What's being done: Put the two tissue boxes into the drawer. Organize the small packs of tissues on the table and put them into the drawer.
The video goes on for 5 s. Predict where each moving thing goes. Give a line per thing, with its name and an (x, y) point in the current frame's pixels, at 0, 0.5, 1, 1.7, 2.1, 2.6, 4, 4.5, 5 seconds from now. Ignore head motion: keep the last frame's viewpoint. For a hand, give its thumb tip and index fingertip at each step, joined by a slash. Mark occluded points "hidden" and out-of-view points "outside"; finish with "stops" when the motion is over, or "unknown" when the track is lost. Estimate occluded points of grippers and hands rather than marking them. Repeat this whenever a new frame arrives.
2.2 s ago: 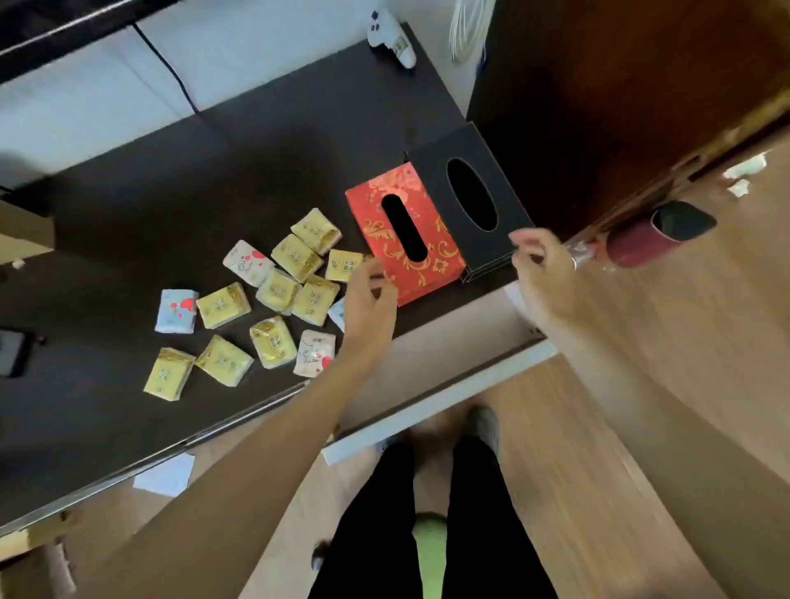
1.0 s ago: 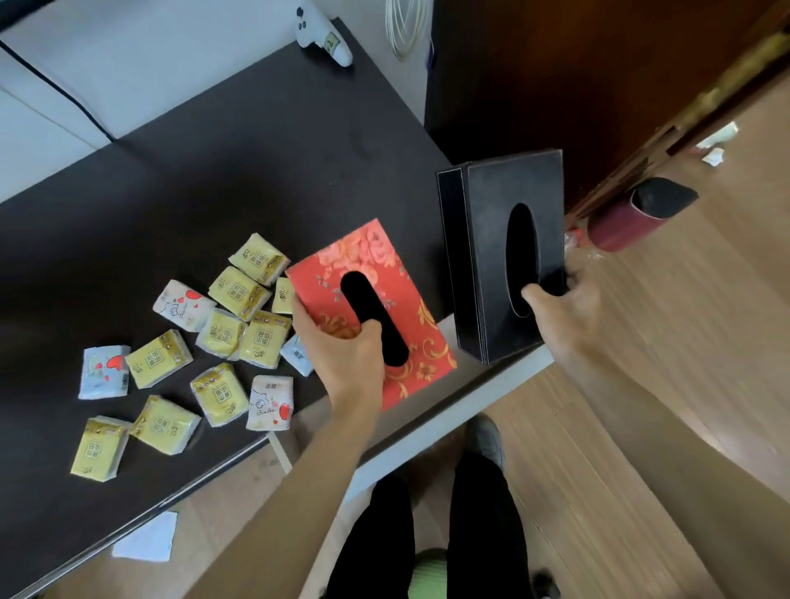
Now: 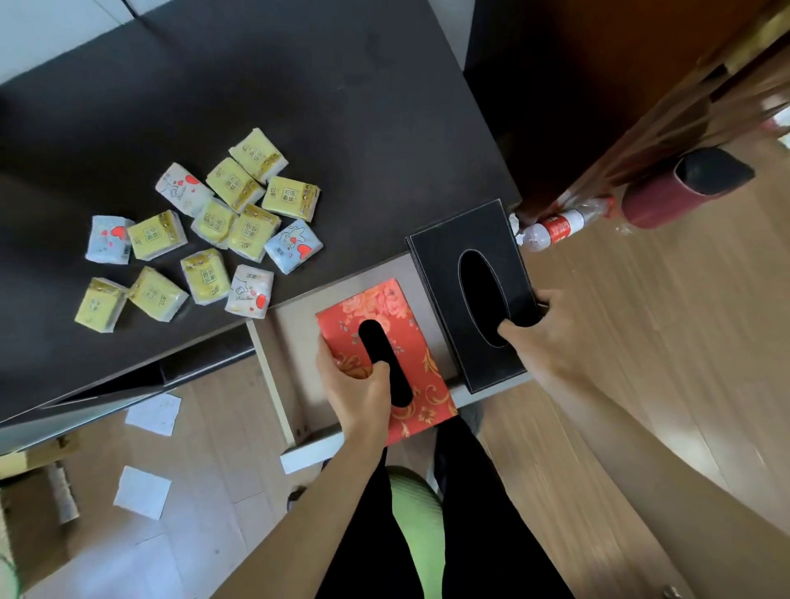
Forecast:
red floral tissue box: (385, 361) (381, 359) (396, 348) (400, 355) (414, 350) (423, 356) (454, 320) stops
black leather tissue box: (479, 296) (486, 313) (474, 311) (463, 313) (474, 308) (484, 328) (494, 306) stops
yellow tissue pack: (291, 199) (291, 199) (291, 199) (291, 199) (291, 199) (291, 199) (291, 199) (288, 196) (348, 191)
yellow tissue pack: (252, 232) (252, 232) (252, 232) (252, 232) (252, 232) (252, 232) (252, 232) (254, 236) (263, 216)
left hand: (383, 365)/(338, 329) (376, 362)/(338, 326) (391, 352)/(345, 317) (389, 342)/(342, 312) (406, 342)/(360, 306) (400, 323)/(393, 306) (205, 324)/(210, 321) (239, 260)/(244, 233) (261, 234)/(268, 203)
right hand: (496, 325)/(523, 300) (504, 343)/(532, 315) (495, 337)/(510, 317) (483, 341)/(528, 294) (496, 340)/(525, 305) (462, 285)/(451, 251) (298, 260)/(287, 254) (288, 213)/(291, 186) (331, 215)/(345, 161)

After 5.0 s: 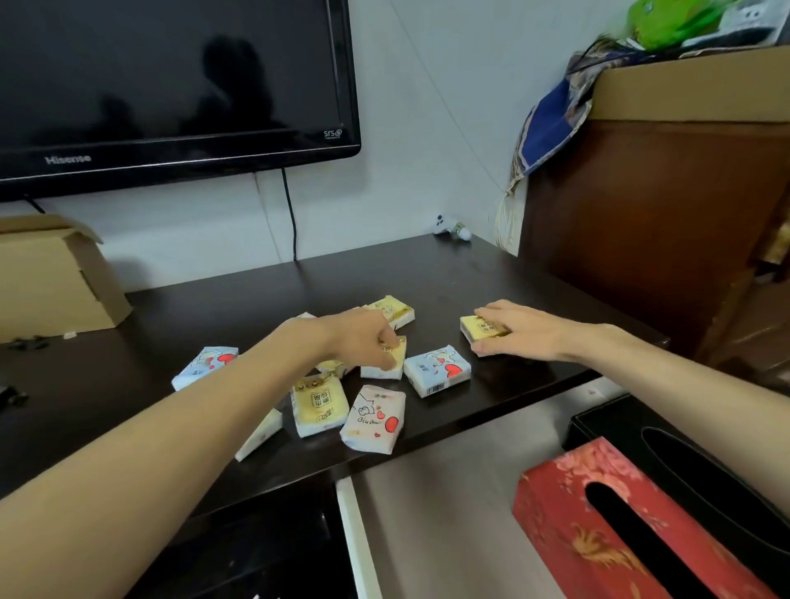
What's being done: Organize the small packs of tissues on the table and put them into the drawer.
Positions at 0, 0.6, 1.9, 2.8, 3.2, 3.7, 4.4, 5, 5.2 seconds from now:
yellow tissue pack: (483, 330) (510, 337) (509, 551) (501, 536) (501, 538) (507, 529) stops
yellow tissue pack: (385, 358) (408, 328) (427, 573) (469, 555) (468, 553) (461, 549) stops
left hand: (390, 362)/(397, 341) (421, 359)/(419, 296) outside/(423, 540) outside/(448, 540) outside/(448, 543) (385, 425)/(381, 427) (299, 347)/(314, 304) (315, 328)/(313, 300) (308, 345)/(317, 305)
right hand: (472, 343)/(476, 309) (505, 370)/(510, 308) outside/(501, 523) (528, 554)/(497, 515) (518, 565)/(494, 515) (436, 396)/(434, 405) (369, 339)/(357, 327) (355, 344)/(358, 320) (357, 345)/(358, 320)

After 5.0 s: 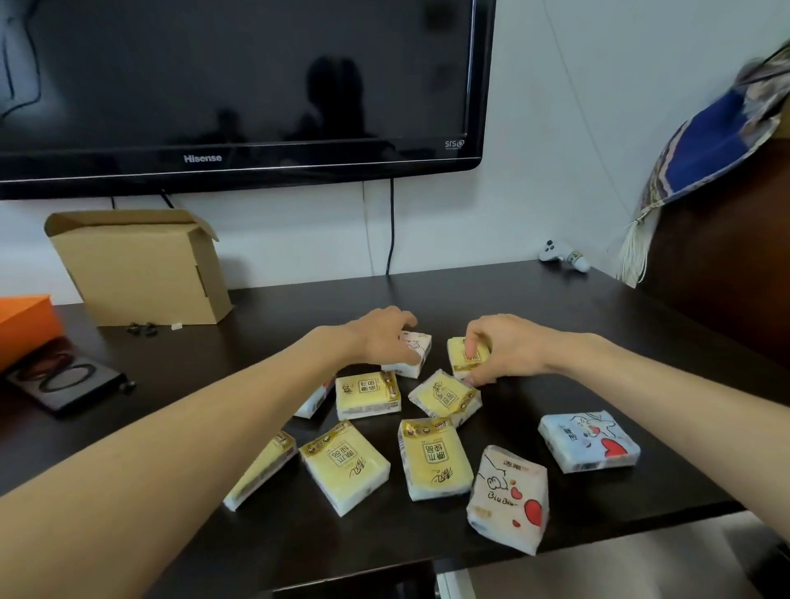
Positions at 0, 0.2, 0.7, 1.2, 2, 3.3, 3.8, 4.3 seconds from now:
yellow tissue pack: (468, 356) (469, 358) (530, 366) outside outside outside stops
pale pink cartoon tissue pack: (409, 352) (411, 353) (464, 347) outside outside outside stops
left hand: (419, 357)/(415, 324) (408, 375)/(418, 329) (475, 372)/(447, 312) outside outside outside (345, 395)/(350, 395) (378, 401)/(355, 388)
right hand: (464, 383)/(470, 355) (468, 385)/(469, 355) (519, 407)/(524, 324) outside outside outside (418, 455)/(407, 421) (361, 492)/(365, 446)

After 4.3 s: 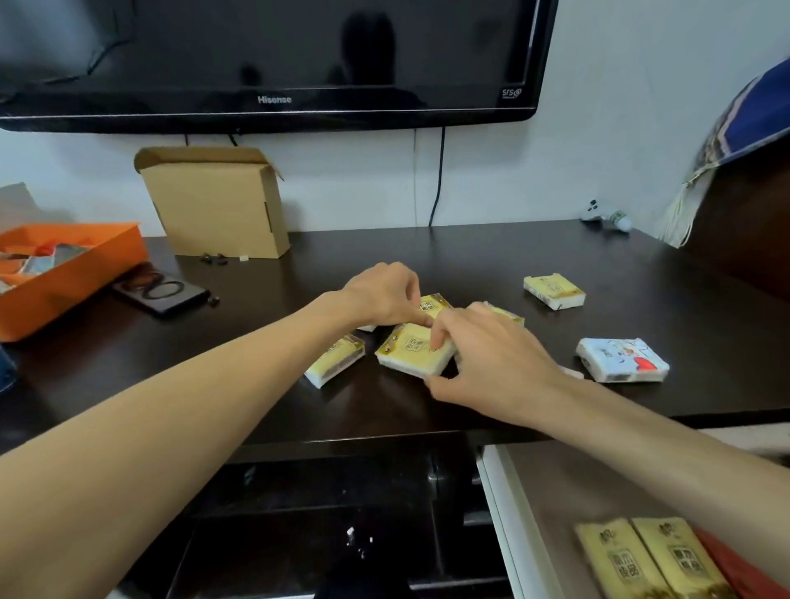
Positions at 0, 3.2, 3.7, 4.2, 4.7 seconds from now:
yellow tissue pack: (431, 308) outside outside outside outside
yellow tissue pack: (415, 350) outside outside outside outside
left hand: (434, 319)/(413, 308) outside outside (661, 581)/(639, 530) outside/(612, 553)
right hand: (426, 377)/(430, 343) outside outside (710, 517)/(669, 474) (700, 510)/(639, 496)

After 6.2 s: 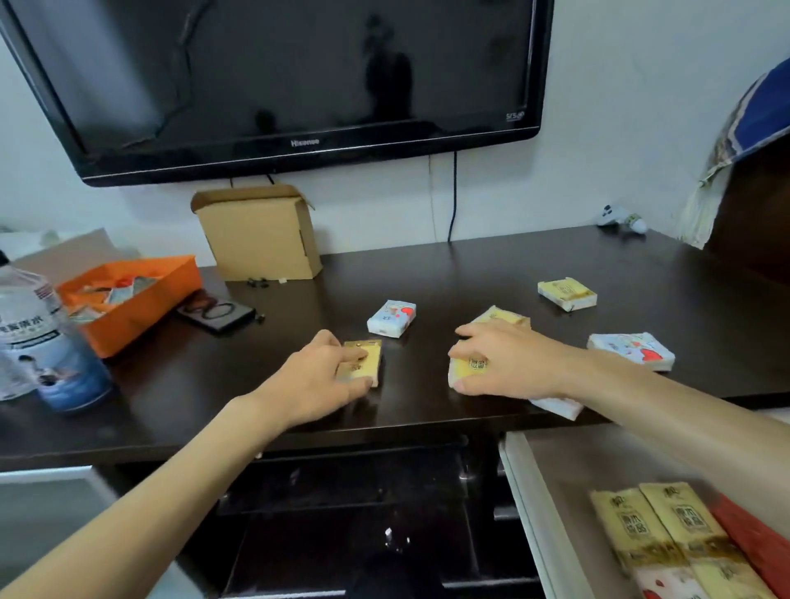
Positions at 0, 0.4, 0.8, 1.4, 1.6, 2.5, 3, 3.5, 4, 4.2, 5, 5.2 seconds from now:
yellow tissue pack: (468, 368) (447, 377) (444, 362) (432, 351) (432, 352) (724, 486) (690, 497) (685, 505) (701, 511) stops
yellow tissue pack: (360, 362) (369, 367) (382, 361) (387, 365) (385, 365) (575, 444) (645, 504) (645, 515) (648, 516) (637, 511) stops
light blue cartoon tissue pack: (393, 317) (393, 317) (393, 317) (393, 317) (393, 317) (393, 317) (393, 317) (393, 317) (393, 317) (393, 317) (402, 318) (412, 340)
pale pink cartoon tissue pack: (559, 405) (559, 405) (559, 405) (559, 405) (559, 405) (559, 405) (559, 405) (559, 405) (559, 405) (559, 405) (506, 360) (499, 368)
left hand: (372, 380)/(363, 350) (379, 387)/(370, 355) (399, 374)/(370, 363) (399, 373)/(367, 368) (382, 371)/(364, 375) (621, 499)/(583, 419) (680, 548)/(632, 484) (680, 564)/(637, 496) (686, 550)/(646, 483) (642, 451)/(616, 448) (407, 338)/(403, 312) (427, 363)/(411, 326)
right hand: (458, 383)/(456, 369) (463, 389)/(421, 365) (430, 372)/(462, 359) (412, 367)/(452, 347) (420, 372)/(451, 358) (743, 539)/(701, 460) (708, 539)/(676, 482) (708, 551)/(642, 448) (700, 515)/(648, 437) (672, 409)/(649, 393) (493, 387)/(477, 320) (489, 396)/(472, 329)

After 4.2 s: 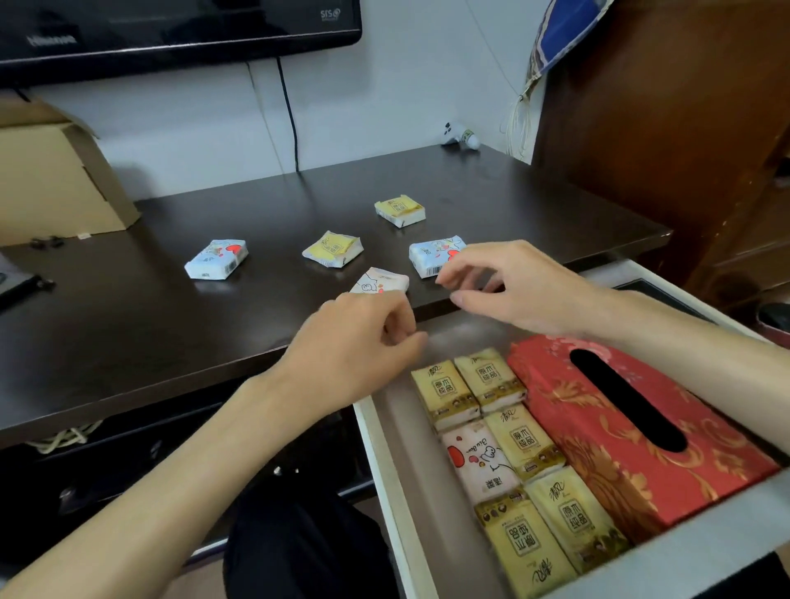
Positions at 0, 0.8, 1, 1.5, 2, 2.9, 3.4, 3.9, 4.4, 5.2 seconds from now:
light blue cartoon tissue pack: (217, 258) (229, 258) (238, 279) (239, 283) (236, 292) (380, 358) (487, 449) (485, 455) stops
pale pink cartoon tissue pack: (380, 285) (324, 281) (322, 291) (326, 291) (319, 287) (450, 343) (531, 426) (527, 435) stops
light blue cartoon tissue pack: (436, 256) (436, 256) (436, 256) (436, 256) (436, 256) (436, 256) (436, 256) (436, 256) (436, 256) (457, 242)
left hand: (425, 335)/(407, 338) (232, 277)/(228, 250) (250, 298)/(235, 263) (251, 309)/(208, 296) (244, 311)/(235, 267) (392, 403)/(381, 326) (506, 490)/(478, 409) (507, 486)/(484, 408) (501, 441)/(484, 402) (394, 217)/(391, 201)
right hand: (454, 295)/(439, 285) (309, 308)/(292, 243) (309, 318)/(292, 255) (309, 314)/(306, 264) (315, 309)/(296, 260) (459, 383)/(410, 309) (540, 455)/(486, 369) (532, 462)/(476, 391) (524, 427)/(493, 382) (455, 255)/(453, 224)

